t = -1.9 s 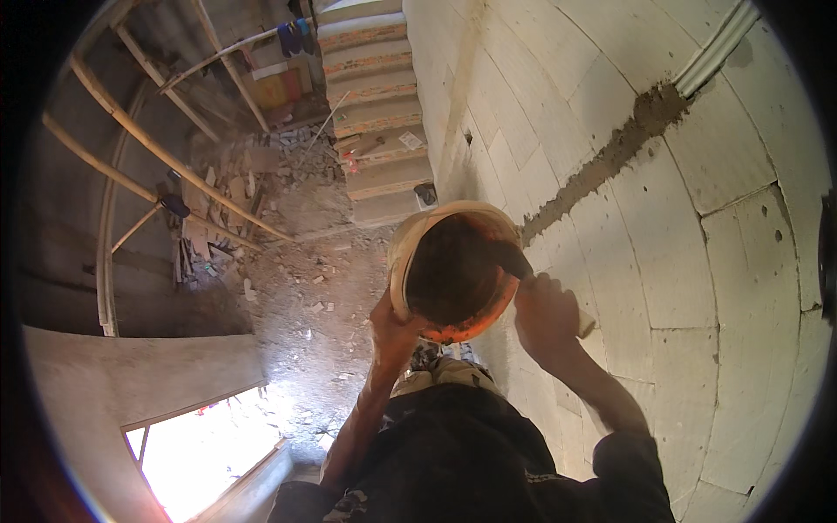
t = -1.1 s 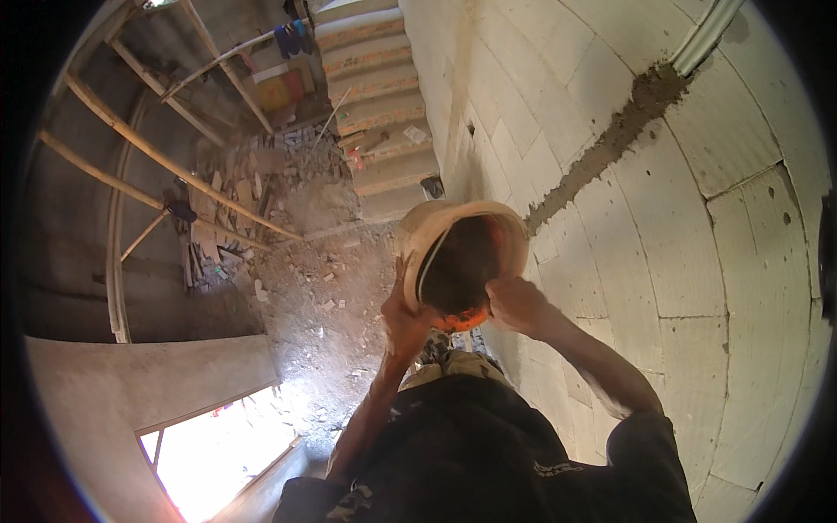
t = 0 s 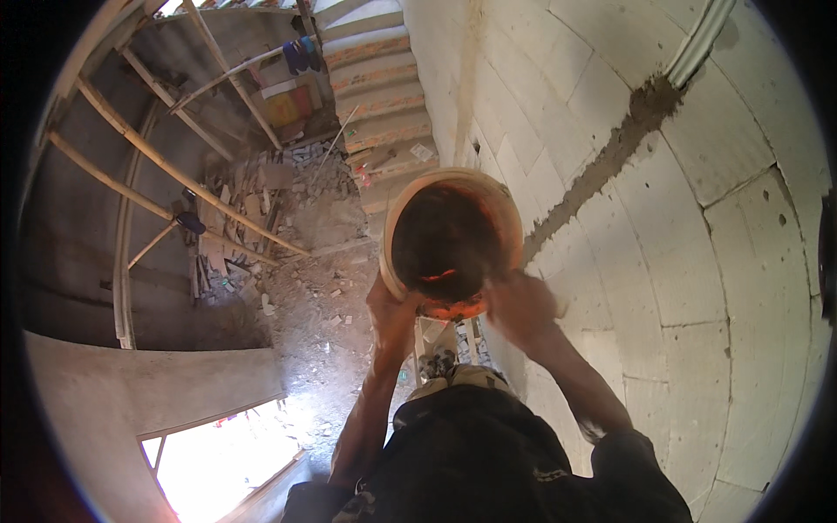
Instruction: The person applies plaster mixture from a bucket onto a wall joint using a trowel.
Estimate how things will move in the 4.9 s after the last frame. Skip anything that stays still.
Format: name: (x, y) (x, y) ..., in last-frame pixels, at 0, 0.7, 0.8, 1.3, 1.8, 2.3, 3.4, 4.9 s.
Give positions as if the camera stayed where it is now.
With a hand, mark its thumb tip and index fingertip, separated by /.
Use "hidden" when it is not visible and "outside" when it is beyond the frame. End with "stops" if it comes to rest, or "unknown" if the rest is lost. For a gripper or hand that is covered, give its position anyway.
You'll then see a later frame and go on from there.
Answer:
orange plaster bucket: (452, 243) (439, 251) (432, 262) (434, 264) (423, 266) (419, 269) (410, 283) (443, 288)
metal trowel with wooden handle: (490, 278) (430, 257) (477, 241) (473, 268) (459, 263) (452, 267) (468, 275) (473, 308)
left hand: (423, 292)/(412, 259) (416, 304)/(399, 272) (411, 305)/(397, 274) (410, 317)/(395, 281) (393, 315)/(380, 282) (411, 309)/(375, 273) (391, 321)/(378, 294) (414, 325)/(407, 303)
right hand: (493, 294)/(498, 280) (452, 283)/(456, 271) (471, 265)/(476, 248) (478, 280)/(478, 264) (453, 287)/(454, 271) (468, 282)/(475, 278) (466, 299)/(463, 275) (500, 340)/(507, 327)

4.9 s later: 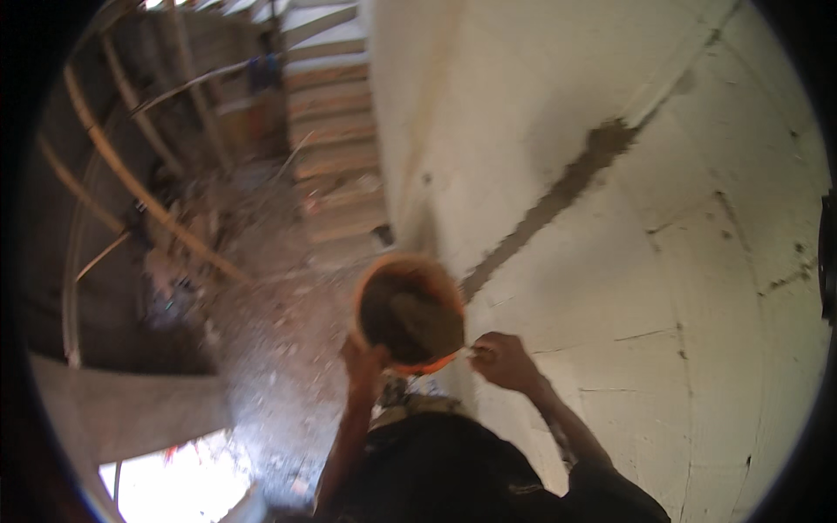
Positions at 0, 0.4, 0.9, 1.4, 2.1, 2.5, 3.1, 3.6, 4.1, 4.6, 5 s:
orange plaster bucket: (408, 312) (394, 300) (369, 299) (376, 304) (364, 308) (364, 304) (365, 308) (370, 307) (385, 297) (429, 283) (434, 291)
metal trowel with wooden handle: (441, 331) (469, 312) (687, 188) (622, 165) (659, 171) (638, 165) (628, 182) (628, 159) (672, 196) (483, 287) (464, 306)
left hand: (381, 349)/(372, 328) (377, 335)/(364, 305) (349, 332)/(334, 306) (356, 341)/(339, 314) (347, 345)/(328, 318) (349, 346)/(332, 316) (350, 346)/(331, 320) (356, 346)/(338, 322) (362, 332)/(347, 315) (403, 327)/(388, 292) (405, 335)/(384, 287)
right hand: (469, 359)/(474, 347) (521, 332)/(522, 325) (695, 221)/(684, 227) (604, 193)/(618, 195) (645, 197)/(652, 210) (619, 192)/(621, 206) (610, 208)/(618, 218) (619, 189)/(628, 192) (657, 230)/(664, 236) (494, 317)/(499, 308) (470, 319)/(481, 316)

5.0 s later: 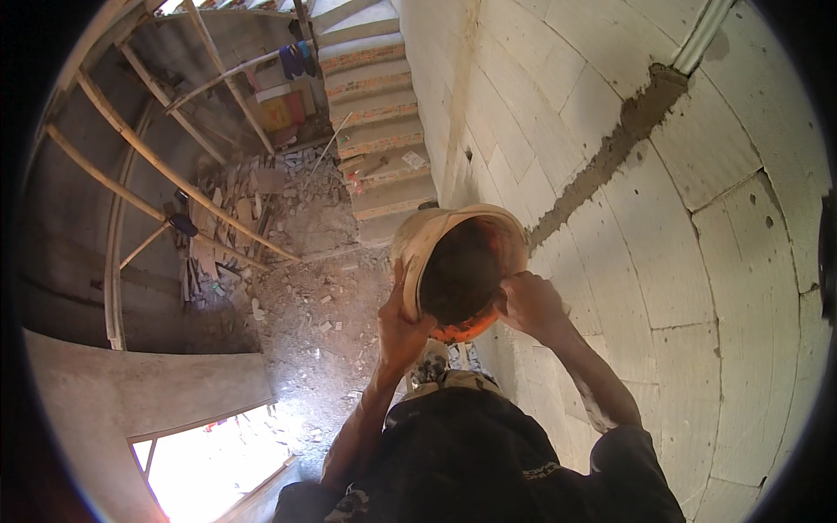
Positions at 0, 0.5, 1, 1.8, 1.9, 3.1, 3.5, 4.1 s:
orange plaster bucket: (459, 271) (469, 268) (468, 253) (449, 253) (452, 253) (456, 272) (439, 276) (433, 274)
metal trowel with wooden handle: (492, 286) (462, 291) (511, 288) (721, 159) (706, 156) (673, 101) (655, 82) (698, 102)
left hand: (428, 315)/(408, 266) (432, 307)/(424, 267) (439, 292)/(431, 265) (423, 288)/(412, 258) (424, 289)/(413, 258) (430, 312)/(420, 280) (414, 313)/(400, 282) (410, 315)/(396, 282)
right hand: (497, 300)/(509, 297) (486, 317)/(491, 305) (552, 320)/(555, 306) (736, 199)/(726, 206) (716, 201)/(714, 206) (677, 141)/(686, 146) (631, 106)/(642, 110) (689, 133)/(685, 145)

